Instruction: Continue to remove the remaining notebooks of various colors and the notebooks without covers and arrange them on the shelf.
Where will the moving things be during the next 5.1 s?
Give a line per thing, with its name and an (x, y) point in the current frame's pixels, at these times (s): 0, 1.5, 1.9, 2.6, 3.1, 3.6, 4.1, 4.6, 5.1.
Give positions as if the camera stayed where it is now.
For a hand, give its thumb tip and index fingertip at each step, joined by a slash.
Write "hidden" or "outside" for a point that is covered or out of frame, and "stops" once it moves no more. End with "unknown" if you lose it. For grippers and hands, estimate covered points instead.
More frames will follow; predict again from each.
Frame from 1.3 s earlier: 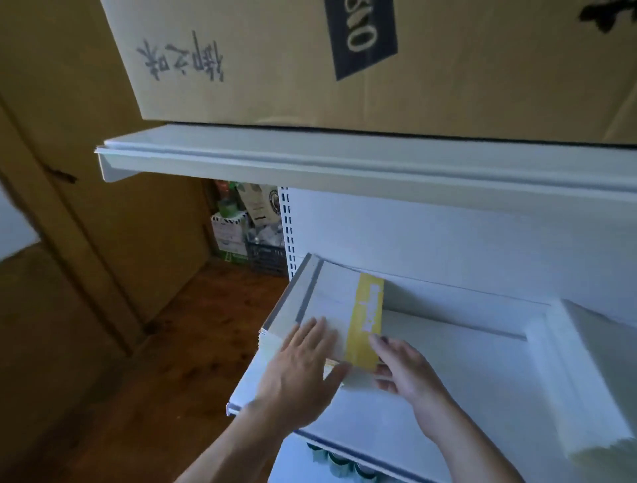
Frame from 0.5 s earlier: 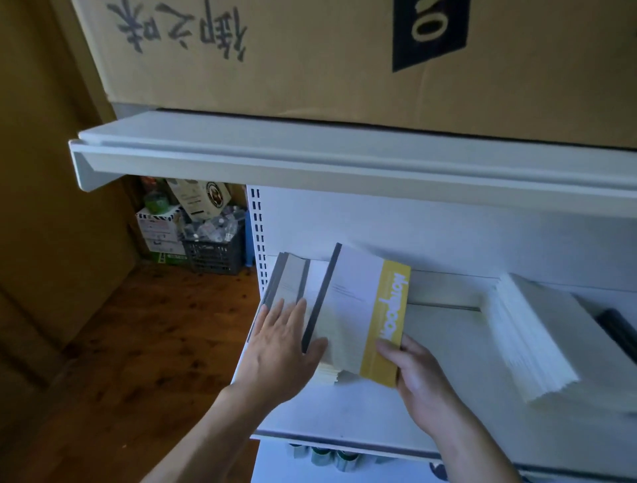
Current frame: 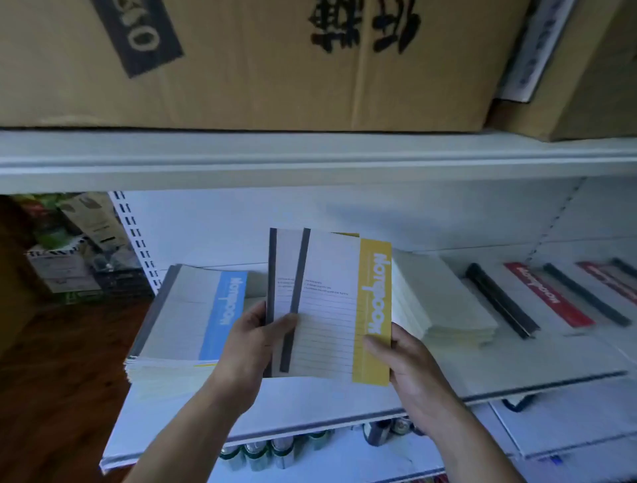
yellow-striped notebooks: (330, 306) outside (611, 292) (607, 292) (608, 292) (598, 284) stops
left hand: (294, 315)/(297, 303) outside (616, 284)/(601, 283) (634, 287)/(628, 274) (634, 284)/(624, 273) outside/(632, 295) outside/(560, 460) outside/(316, 456) (215, 349)/(190, 322)
right hand: (362, 341)/(353, 325) outside outside outside outside outside/(633, 278) (547, 365)/(521, 355) (363, 381)/(350, 372) (250, 325)/(252, 336)

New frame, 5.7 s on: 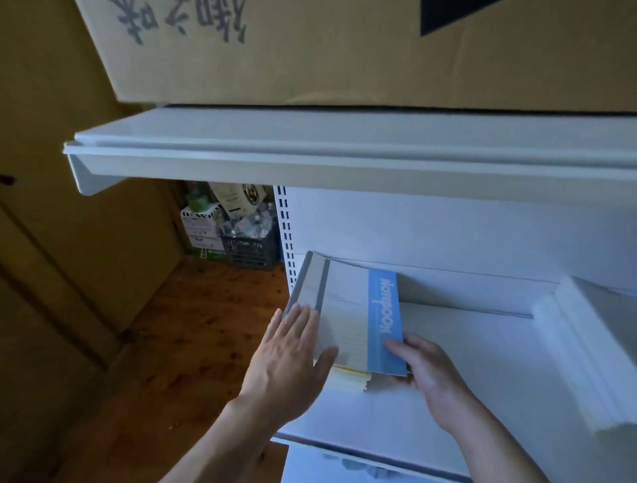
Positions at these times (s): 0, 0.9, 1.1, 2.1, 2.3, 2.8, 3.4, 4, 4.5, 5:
blue-striped notebooks: (358, 317) (379, 312) (405, 312) hidden hidden outside outside outside outside outside
left hand: (338, 339)/(321, 297) (344, 320)/(326, 286) (362, 321)/(357, 311) unknown
right hand: (383, 344)/(377, 344) (408, 350)/(399, 339) (439, 362)/(428, 347) unknown

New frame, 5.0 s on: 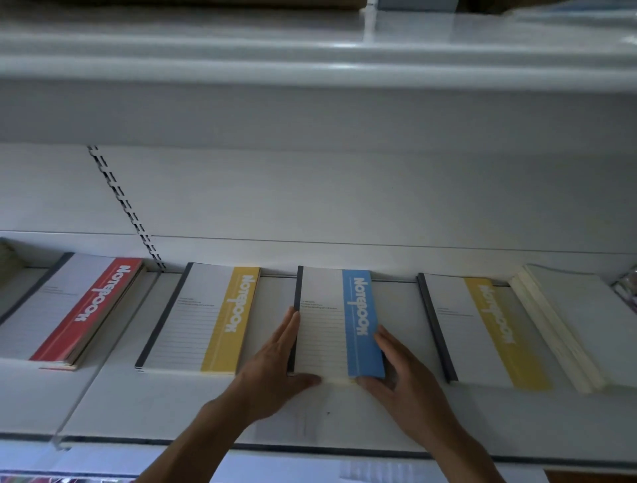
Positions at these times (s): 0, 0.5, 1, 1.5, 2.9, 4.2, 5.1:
left hand: (320, 375)/(296, 300) (167, 367)/(168, 329) outside outside outside outside outside
right hand: (359, 378)/(374, 326) (265, 322)/(268, 312) outside outside outside outside outside

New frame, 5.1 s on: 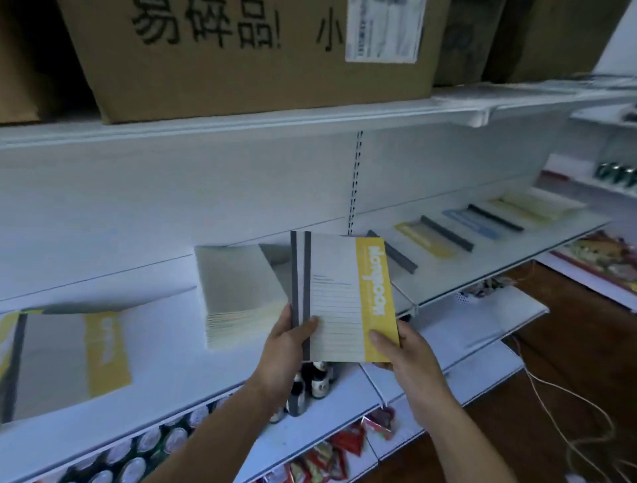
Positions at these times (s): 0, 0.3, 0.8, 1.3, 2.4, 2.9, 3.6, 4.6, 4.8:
yellow-striped notebooks: (344, 297) (391, 283) (363, 249) (348, 262) (353, 255) (350, 259) stops
yellow-striped notebooks: (66, 361) (66, 361) (66, 361) (66, 361) (66, 361) (66, 361) (66, 361) (121, 326) (92, 339)
left hand: (314, 318)/(315, 295) (363, 302)/(365, 282) (348, 265)/(330, 254) (332, 273)/(310, 263) (363, 286)/(331, 257) (341, 258)/(317, 263) (239, 315)/(224, 309) outside outside
right hand: (371, 334)/(365, 324) (412, 316)/(409, 308) (386, 270)/(384, 266) (368, 270)/(366, 250) (374, 282)/(370, 251) (369, 262)/(367, 253) (267, 276)/(262, 273) (73, 346)/(81, 348) (52, 349)/(43, 346)

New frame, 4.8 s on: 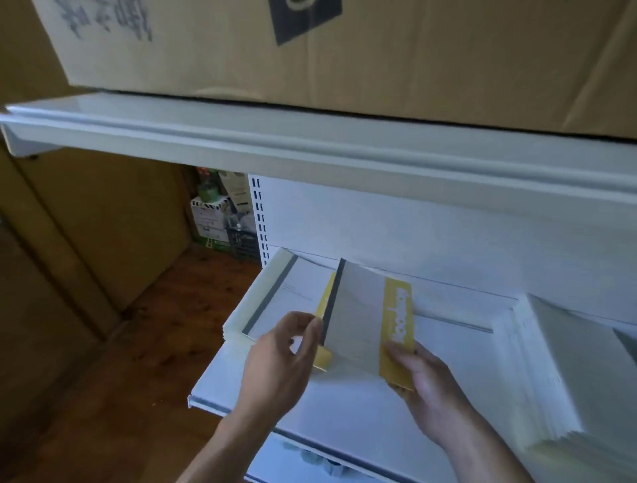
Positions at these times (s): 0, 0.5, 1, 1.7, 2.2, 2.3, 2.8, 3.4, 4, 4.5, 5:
yellow-striped notebooks: (368, 323) (335, 318) (356, 312) outside outside outside outside outside outside outside outside
left hand: (319, 315)/(318, 317) (275, 324)/(284, 304) (309, 315)/(305, 300) outside unknown
right hand: (383, 345)/(377, 338) (349, 338)/(345, 335) (373, 349)/(368, 335) outside unknown

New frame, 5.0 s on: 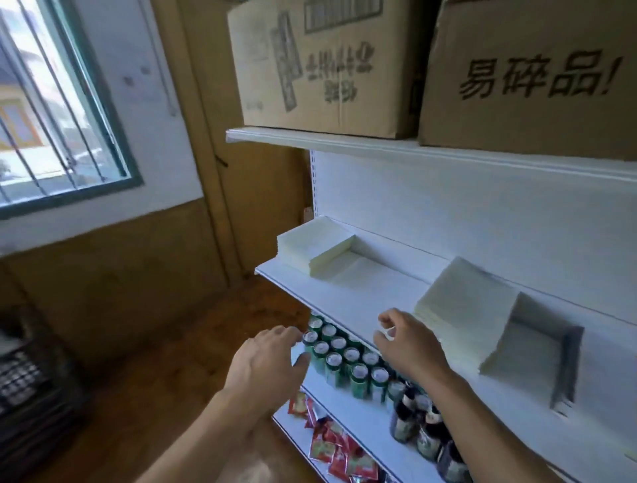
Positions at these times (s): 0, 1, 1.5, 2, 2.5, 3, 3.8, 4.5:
cream coverless notebooks: (316, 239) (316, 239) (327, 253) (333, 256) (348, 252) (432, 312) hidden hidden
left hand: (311, 342)/(307, 328) (291, 233)/(289, 217) (290, 237)/(294, 224) (302, 239)/(307, 231) (315, 235)/(322, 229) (380, 279)/(397, 266) unknown
right hand: (375, 326)/(377, 313) (311, 239)/(320, 255) (316, 256)/(316, 258) (321, 259)/(324, 257) (323, 246)/(335, 248) (406, 330)/(423, 322) unknown

